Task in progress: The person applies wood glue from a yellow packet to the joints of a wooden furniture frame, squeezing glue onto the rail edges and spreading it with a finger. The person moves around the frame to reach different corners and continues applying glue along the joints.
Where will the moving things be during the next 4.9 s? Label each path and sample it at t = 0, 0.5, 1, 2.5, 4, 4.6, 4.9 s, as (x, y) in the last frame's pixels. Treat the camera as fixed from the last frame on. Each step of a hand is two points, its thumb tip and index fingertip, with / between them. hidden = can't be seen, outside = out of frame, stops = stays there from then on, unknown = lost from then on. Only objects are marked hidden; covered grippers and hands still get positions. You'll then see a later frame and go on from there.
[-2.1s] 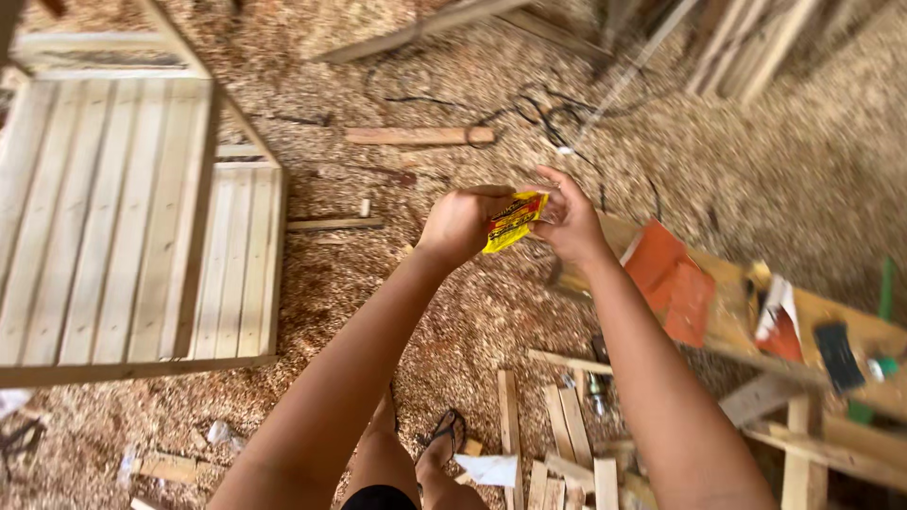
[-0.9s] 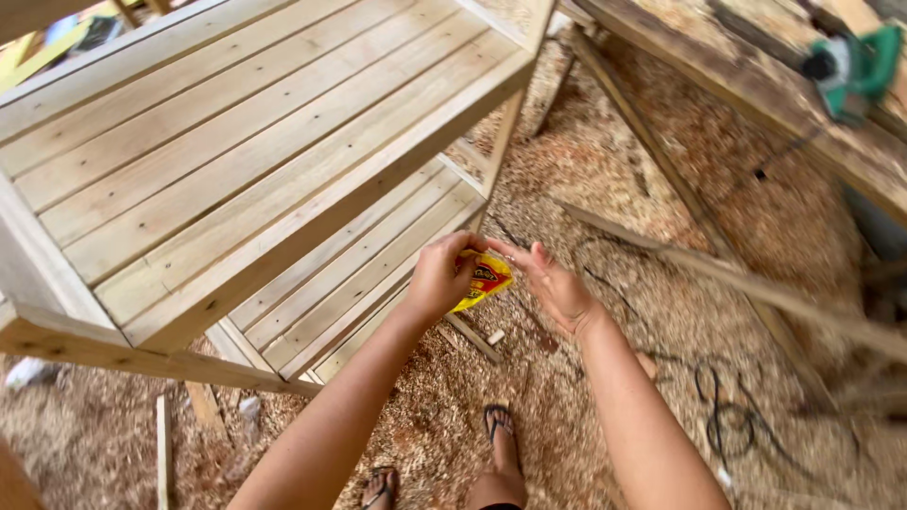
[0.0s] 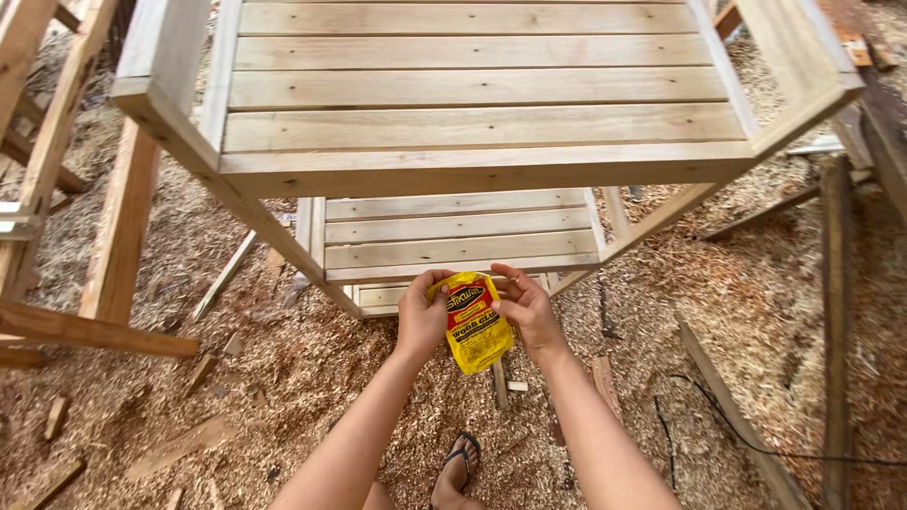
yellow wood glue packet: (476, 324) (447, 337) (435, 339) (457, 334) (430, 340) stops
left hand: (446, 285)/(453, 277) (434, 296)/(431, 296) (427, 303)/(426, 301) (457, 294)/(454, 295) (416, 303)/(411, 305) stops
right hand: (493, 302)/(491, 267) (444, 299)/(452, 274) (435, 301)/(444, 285) (467, 296)/(455, 280) (448, 270)/(429, 254) (453, 271)/(424, 255) (455, 261)/(430, 254)

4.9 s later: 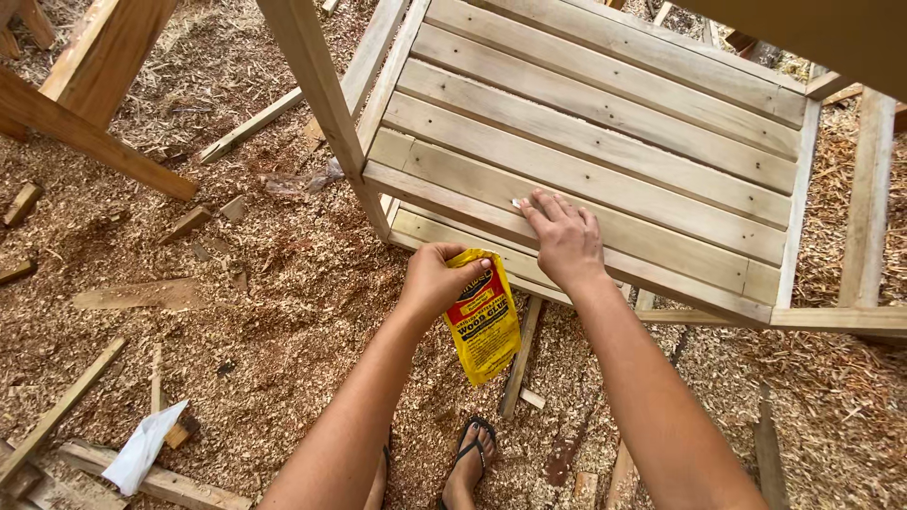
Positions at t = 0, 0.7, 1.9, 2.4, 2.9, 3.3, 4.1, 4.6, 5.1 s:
right hand: (555, 227)/(524, 200) (560, 229)/(517, 200) (555, 227)/(510, 201) (553, 228)/(516, 199) (552, 233)/(514, 200) (563, 241)/(529, 199) (561, 237)/(518, 207) (550, 232)/(528, 197) (539, 249)/(514, 197)

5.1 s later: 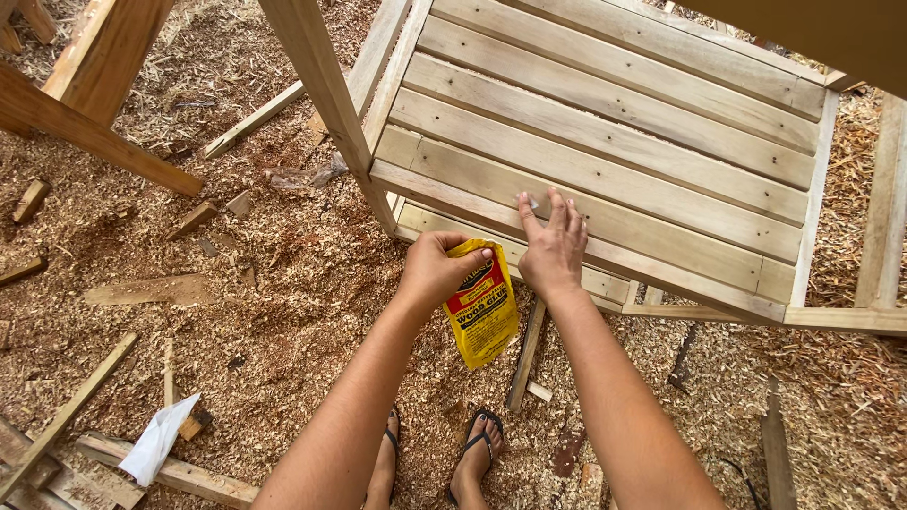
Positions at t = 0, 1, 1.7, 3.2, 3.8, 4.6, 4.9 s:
right hand: (548, 247)/(523, 195) (527, 274)/(500, 245) (543, 241)/(528, 197) (551, 252)/(531, 198) (554, 254)/(527, 199) (555, 256)/(533, 199) (539, 248)/(512, 196)

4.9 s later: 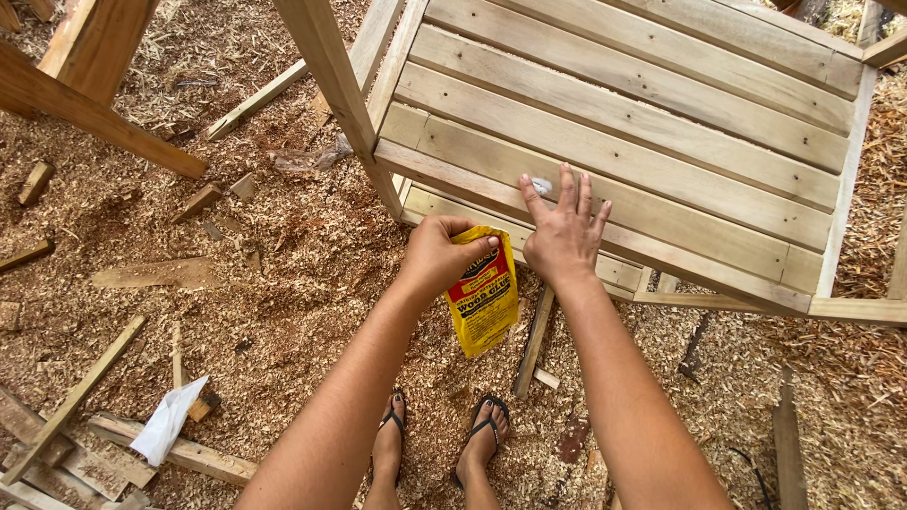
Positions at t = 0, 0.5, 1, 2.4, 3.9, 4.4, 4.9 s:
yellow wood glue packet: (482, 292) (475, 290) (477, 291) (477, 288) (486, 294) (598, 325) (737, 399)
left hand: (496, 243)/(491, 240) (488, 241)/(482, 239) (492, 242)/(486, 239) (492, 241)/(485, 237) (503, 251)/(495, 246) (628, 277)/(618, 273) (778, 319)/(756, 313)
right hand: (552, 233)/(523, 178) (563, 237)/(537, 178) (569, 235)/(549, 173) (594, 220)/(555, 173) (599, 254)/(617, 192) (658, 307)/(672, 249) (801, 357)/(846, 300)

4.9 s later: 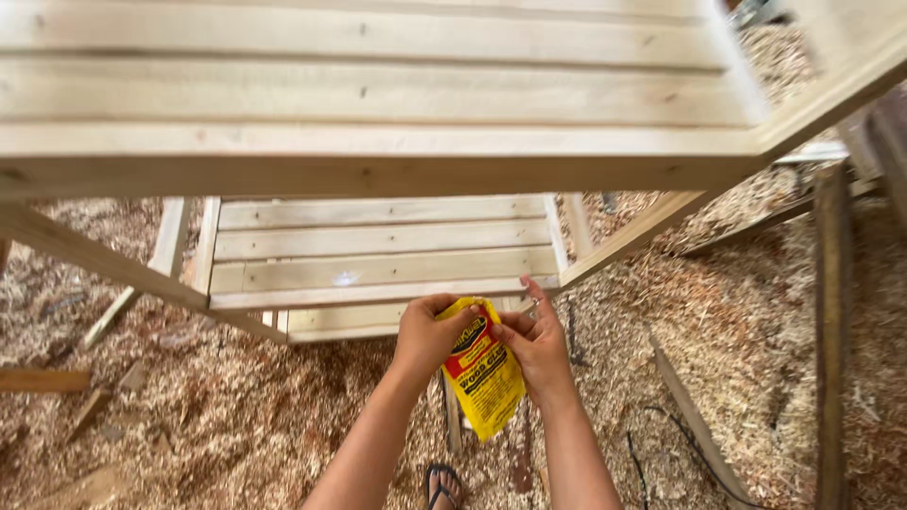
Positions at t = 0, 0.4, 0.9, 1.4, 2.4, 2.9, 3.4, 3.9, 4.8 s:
yellow wood glue packet: (482, 371) (515, 361) (479, 368) (495, 325) (451, 214) (430, 139) (418, 125) (399, 106) (383, 91)
left hand: (474, 310)/(472, 311) (507, 271)/(495, 273) (459, 255)/(456, 258) (483, 192)/(471, 205) (463, 64)/(455, 91) outside/(448, 19) outside/(437, 25) outside/(419, 6) outside
right hand: (495, 327)/(521, 280) (535, 297)/(559, 246) (498, 284)/(528, 241) (513, 220)/(547, 175) (525, 94)/(483, 68) (519, 36)/(481, 5) outside outside outside

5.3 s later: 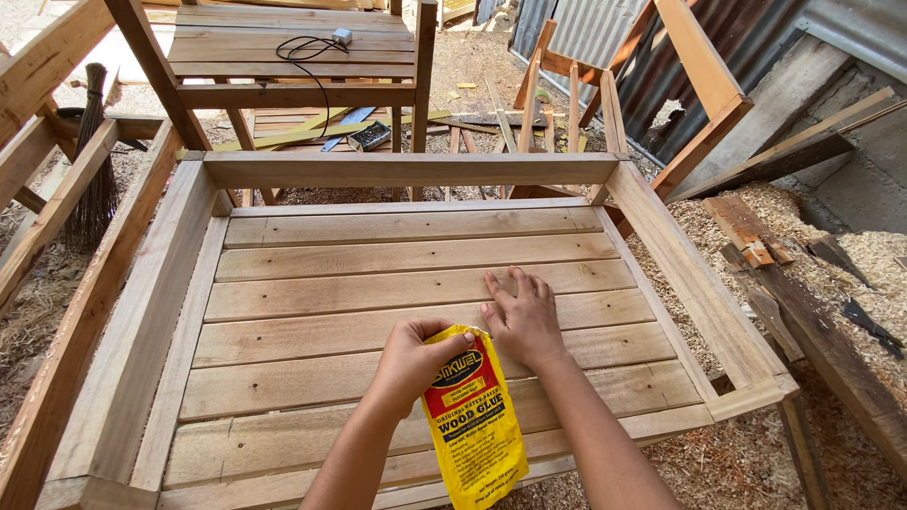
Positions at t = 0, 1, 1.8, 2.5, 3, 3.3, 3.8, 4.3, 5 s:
yellow wood glue packet: (472, 419) (468, 389) (476, 377) (480, 374) (476, 377) stops
left hand: (471, 336)/(471, 342) (471, 314)/(468, 318) (473, 301)/(470, 303) (473, 301)/(469, 302) (471, 307)/(468, 305) (473, 306)/(470, 304) (467, 305)/(466, 305) stops
right hand: (487, 307)/(488, 274) (491, 311)/(490, 283) (495, 306)/(498, 273) (485, 318)/(493, 287) (485, 320)/(479, 298) (489, 323)/(479, 301) (529, 293)/(511, 273) (517, 301)/(495, 280) (520, 301)/(495, 284)

